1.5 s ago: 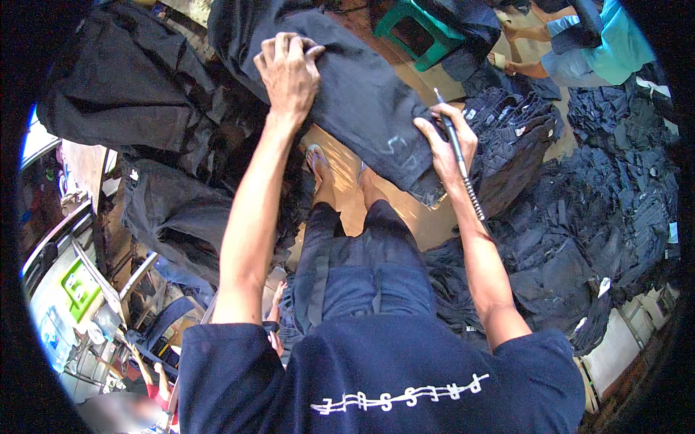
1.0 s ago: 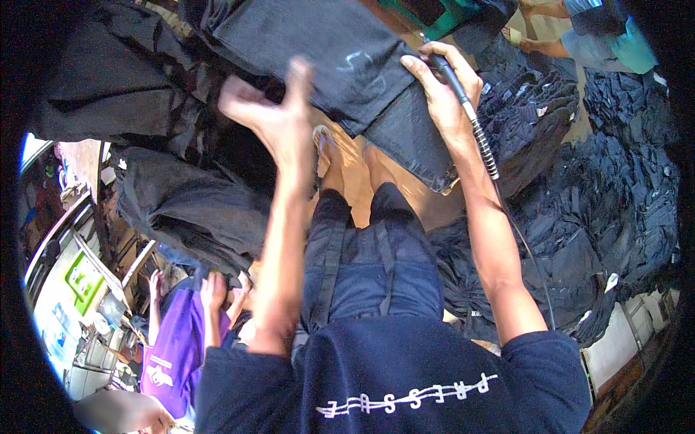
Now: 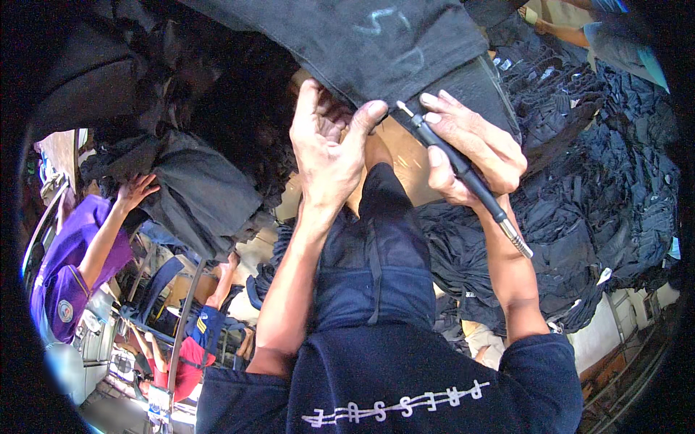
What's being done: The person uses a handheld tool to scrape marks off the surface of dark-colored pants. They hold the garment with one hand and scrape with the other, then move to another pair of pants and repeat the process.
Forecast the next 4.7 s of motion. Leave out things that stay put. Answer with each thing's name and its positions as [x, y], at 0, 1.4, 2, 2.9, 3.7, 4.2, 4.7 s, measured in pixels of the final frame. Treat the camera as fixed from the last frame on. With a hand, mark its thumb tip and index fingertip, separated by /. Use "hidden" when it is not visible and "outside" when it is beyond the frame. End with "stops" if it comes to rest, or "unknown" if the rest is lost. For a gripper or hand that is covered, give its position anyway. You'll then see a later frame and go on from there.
pen-shaped rotary grinding tool: [458, 166] [460, 154] [474, 146] [459, 155] [466, 152] [475, 149] [473, 149]
left hand: [382, 102]/[349, 74] [385, 98]/[346, 65] [386, 98]/[347, 64] [380, 101]/[346, 63] [377, 100]/[346, 61] [368, 97]/[345, 63] [366, 97]/[346, 64]
right hand: [438, 136]/[435, 113] [442, 127]/[439, 108] [455, 117]/[456, 93] [440, 129]/[436, 111] [446, 124]/[444, 104] [459, 123]/[455, 99] [456, 123]/[454, 100]

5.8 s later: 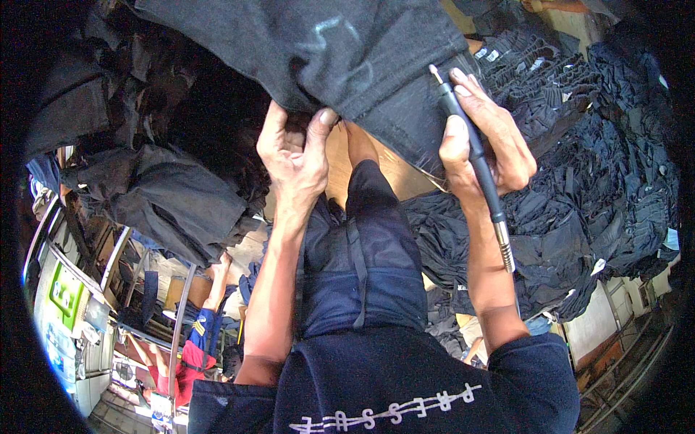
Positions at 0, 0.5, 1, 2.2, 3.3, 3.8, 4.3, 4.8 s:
pen-shaped rotary grinding tool: [472, 149] [469, 150] [453, 161] [459, 156] [463, 156] [549, 146] [531, 113] [484, 31]
black pants with chalk marks: [320, 46] [316, 47] [317, 48] [320, 49] [317, 46] outside outside outside
navy pants with yellow logo: hidden hidden hidden hidden [181, 193] [181, 193] [185, 181] [194, 181]
left hand: [331, 108]/[304, 75] [330, 111]/[308, 76] [331, 109]/[309, 75] [329, 109]/[310, 77] [331, 107]/[312, 75] [291, 184]/[271, 157] [154, 205]/[137, 202] [139, 160]/[131, 155]
right hand: [456, 112]/[462, 88] [452, 120]/[456, 93] [434, 132]/[433, 105] [442, 127]/[441, 100] [449, 131]/[448, 102] [550, 96]/[527, 71] [500, 28]/[503, 18] outside

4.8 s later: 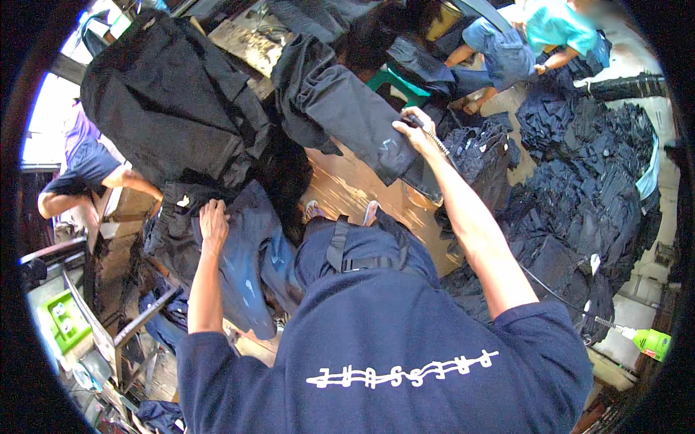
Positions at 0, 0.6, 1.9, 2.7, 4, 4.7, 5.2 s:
pen-shaped rotary grinding tool: [426, 132] [502, 214] [463, 188] [565, 185] [467, 173] [445, 170] [429, 158]
black pants with chalk marks: [347, 114] [400, 157] [390, 148] [508, 178] [490, 177] stops
navy pants with yellow logo: [255, 255] [274, 261] [310, 195] [460, 204] [430, 200] [394, 144] [389, 152]
left hand: [226, 216]/[222, 209] [262, 241]/[260, 225] [346, 182]/[340, 169] [519, 182]/[505, 160] [418, 199]/[411, 197] [373, 141]/[346, 108] [390, 112]/[389, 122]
right hand: [396, 124]/[405, 114] [494, 192]/[496, 187] [449, 165]/[453, 161] [565, 163]/[571, 163] [443, 157]/[452, 151] [416, 154]/[433, 143] [405, 139]/[424, 133]

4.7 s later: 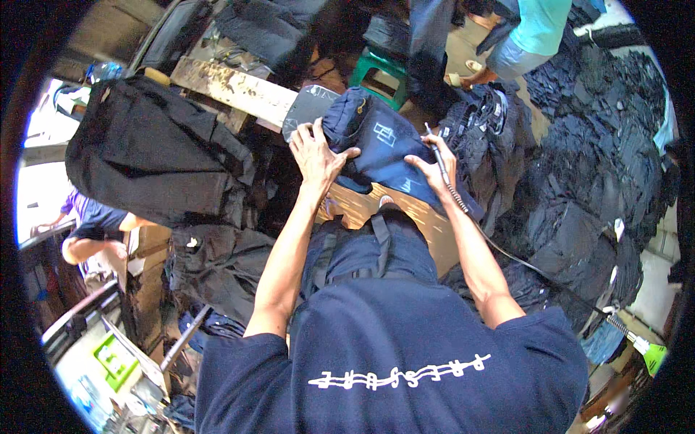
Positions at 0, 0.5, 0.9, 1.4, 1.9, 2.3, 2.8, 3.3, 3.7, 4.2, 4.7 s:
pen-shaped rotary grinding tool: [442, 166] [423, 155] [417, 143] [413, 143] [422, 146] [414, 148] [402, 144] [430, 145] [441, 167] [457, 189] [410, 150]
navy pants with yellow logo: [386, 141] [385, 152] [373, 154] [384, 150] [376, 147] [373, 147] [362, 148] [366, 151] [360, 147] [363, 154] [366, 146]
left hand: [358, 150]/[322, 121] [369, 118]/[371, 126] [371, 131]/[373, 138] [357, 140]/[366, 140] [379, 109]/[382, 125] [348, 136]/[345, 125] [323, 129]/[314, 117] [329, 121]/[322, 123] [311, 103]/[283, 82] [393, 170]/[375, 130] [317, 127]/[282, 105]
right hand: [407, 153]/[425, 137] [393, 139]/[414, 128] [390, 129]/[408, 115] [387, 127]/[412, 117] [392, 127]/[413, 118] [381, 132]/[405, 118] [370, 133]/[396, 116] [398, 125]/[413, 117] [414, 148]/[433, 138] [434, 164]/[452, 160] [380, 132]/[400, 116]

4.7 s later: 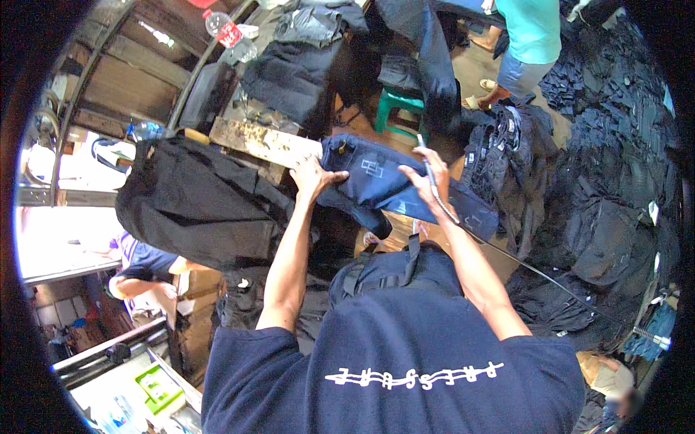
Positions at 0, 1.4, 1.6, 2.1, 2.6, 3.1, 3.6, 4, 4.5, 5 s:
pen-shaped rotary grinding tool: [432, 182] [409, 160] [384, 168] [445, 186] [393, 174] [378, 178] stops
navy pants with yellow logo: [393, 184] [378, 188] [374, 184] [381, 180] [365, 175] [356, 178] stops
left hand: [348, 173]/[315, 156] [338, 175]/[349, 181] [311, 177]/[306, 164] [392, 199]/[365, 166] [343, 176]/[324, 158] [341, 170]/[317, 149] stops
right hand: [403, 170]/[418, 153] [375, 151]/[381, 143] [358, 158]/[367, 144] [426, 168]/[430, 164] [382, 171]/[379, 158] [368, 177]/[360, 168] [367, 176]/[359, 168] [368, 176]/[362, 168] [372, 175]/[366, 168] [376, 176]/[370, 169]

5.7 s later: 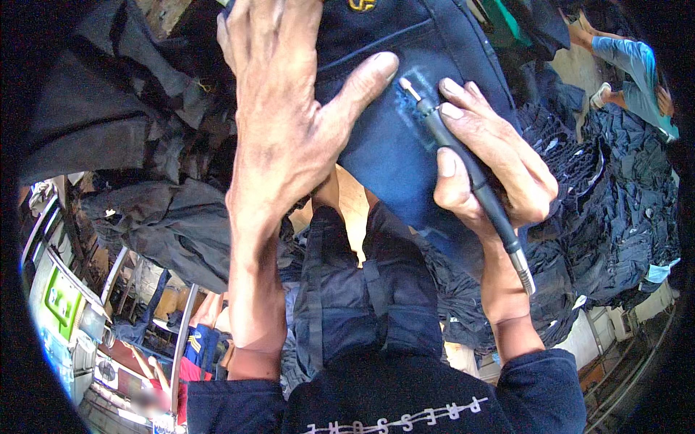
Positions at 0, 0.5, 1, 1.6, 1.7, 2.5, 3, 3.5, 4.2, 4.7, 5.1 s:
pen-shaped rotary grinding tool: [469, 169] [478, 165] [477, 163] [485, 175] [487, 177] [500, 199] [490, 200] [474, 208] [466, 200] [469, 209] [476, 217]
navy pants with yellow logo: [407, 125] [413, 122] [418, 126] [420, 128] [421, 128] [424, 130] [420, 129] [417, 129] [414, 131] [417, 136] [418, 136]
left hand: [377, 59]/outside [388, 53]/outside [399, 53]/outside unknown
right hand: [445, 138]/[449, 108] [459, 134]/[464, 97] [456, 133]/[461, 99] [472, 150]/[475, 115] [474, 151]/[476, 116] [485, 172]/[483, 140] [469, 165]/[471, 134] [456, 173]/[461, 142] [442, 166]/[445, 138] [452, 175]/[452, 151] [460, 190]/[459, 163]

